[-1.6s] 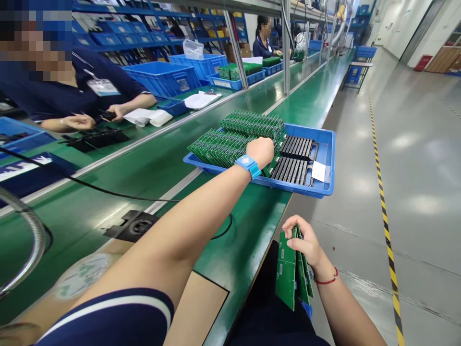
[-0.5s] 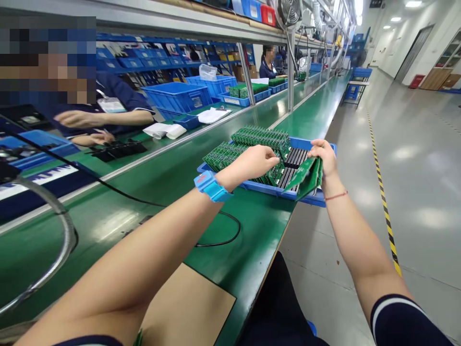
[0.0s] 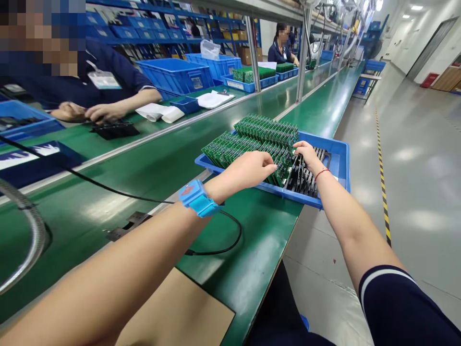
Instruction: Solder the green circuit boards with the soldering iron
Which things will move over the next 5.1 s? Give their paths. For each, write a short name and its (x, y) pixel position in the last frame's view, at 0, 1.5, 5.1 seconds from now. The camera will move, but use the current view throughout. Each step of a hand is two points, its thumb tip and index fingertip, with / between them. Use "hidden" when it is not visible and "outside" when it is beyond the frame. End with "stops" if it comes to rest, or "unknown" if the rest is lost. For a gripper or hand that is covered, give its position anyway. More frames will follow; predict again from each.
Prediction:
left hand: (273, 167)/(272, 170) (291, 164)/(285, 168) unknown
right hand: (295, 150)/(294, 146) (301, 150)/(301, 150) outside

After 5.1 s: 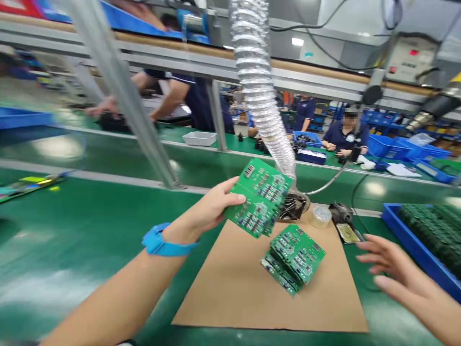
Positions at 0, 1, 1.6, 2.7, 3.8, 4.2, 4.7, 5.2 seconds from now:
bunch of green circuit boards: (259, 197) (401, 289) (418, 301) (413, 310) outside outside hidden outside
single green circuit board: hidden hidden hidden hidden (425, 287) outside outside outside
left hand: (250, 199)/(255, 184) (407, 302)/(403, 279) (418, 318)/(402, 299) (421, 302)/(414, 285) (442, 278)/(435, 276) outside outside outside
right hand: (367, 284)/(359, 239) (417, 308)/(402, 290) (413, 298)/(437, 303) (424, 289)/(423, 277) outside outside unknown

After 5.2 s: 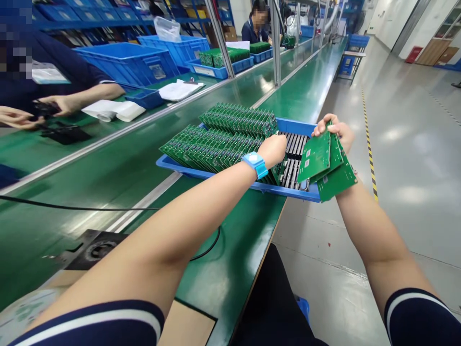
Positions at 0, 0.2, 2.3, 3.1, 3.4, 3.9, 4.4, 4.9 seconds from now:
bunch of green circuit boards: (324, 163) (310, 159) hidden (295, 167) (298, 166) (314, 161) (289, 157) (288, 157)
left hand: (280, 149)/(281, 148) (281, 144)/(284, 141) (289, 157)/(289, 147) (284, 157)/(286, 149) (283, 159)/(285, 151) (293, 156)/(286, 153) (281, 151)/(282, 153) (277, 152)/(278, 152)
right hand: (325, 123)/(325, 123) (304, 123)/(306, 123) unknown

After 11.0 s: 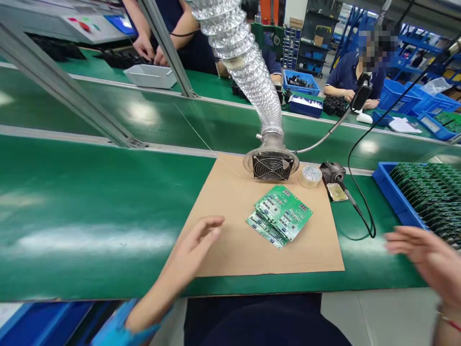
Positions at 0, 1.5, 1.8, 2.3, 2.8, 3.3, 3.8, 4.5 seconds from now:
stack of green circuit boards: (279, 216) (260, 232) (259, 233) (257, 229) (255, 239) (255, 236) (259, 237) (255, 233)
left hand: (220, 230)/(223, 224) (246, 255)/(234, 202) (245, 259)/(231, 199) (205, 231)/(236, 198) (224, 216)/(238, 198) (223, 214)/(242, 214) (248, 260)/(230, 209) (247, 256)/(228, 202)
right hand: (393, 256)/(372, 230) (270, 252)/(290, 199) (270, 252)/(291, 207) (281, 256)/(287, 225) (281, 258)/(282, 229) (277, 250)/(295, 214) (267, 257)/(287, 215) (265, 250)/(289, 215)

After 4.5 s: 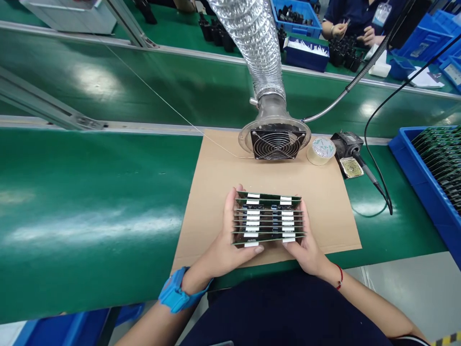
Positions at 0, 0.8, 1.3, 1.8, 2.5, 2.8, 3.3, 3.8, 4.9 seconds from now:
stack of green circuit boards: (268, 219) (269, 223) (272, 226) (282, 222) (280, 221) (261, 207) (277, 201) (277, 198) (279, 198)
soldering iron: (369, 173) (369, 173) (369, 173) (369, 173) (369, 173) (369, 173) (369, 173) (369, 173) (405, 181)
thin solder wire: (176, 111) (176, 111) (176, 111) (176, 111) (176, 111) (176, 111) (176, 111) (176, 111) (163, 159)
left hand: (264, 246)/(232, 190) (263, 243)/(242, 195) (268, 247)/(271, 193) (269, 229)/(279, 195) (264, 230)/(274, 207) (262, 197)/(260, 188) (272, 188)/(279, 194) (268, 194)/(269, 196) (240, 196)/(242, 198)
right hand: (282, 237)/(303, 198) (288, 232)/(299, 194) (288, 227)/(295, 199) (288, 225)/(297, 188) (325, 200)/(307, 182) (301, 213)/(303, 185) (287, 207)/(290, 178) (291, 203)/(288, 181) (396, 172)/(398, 175)

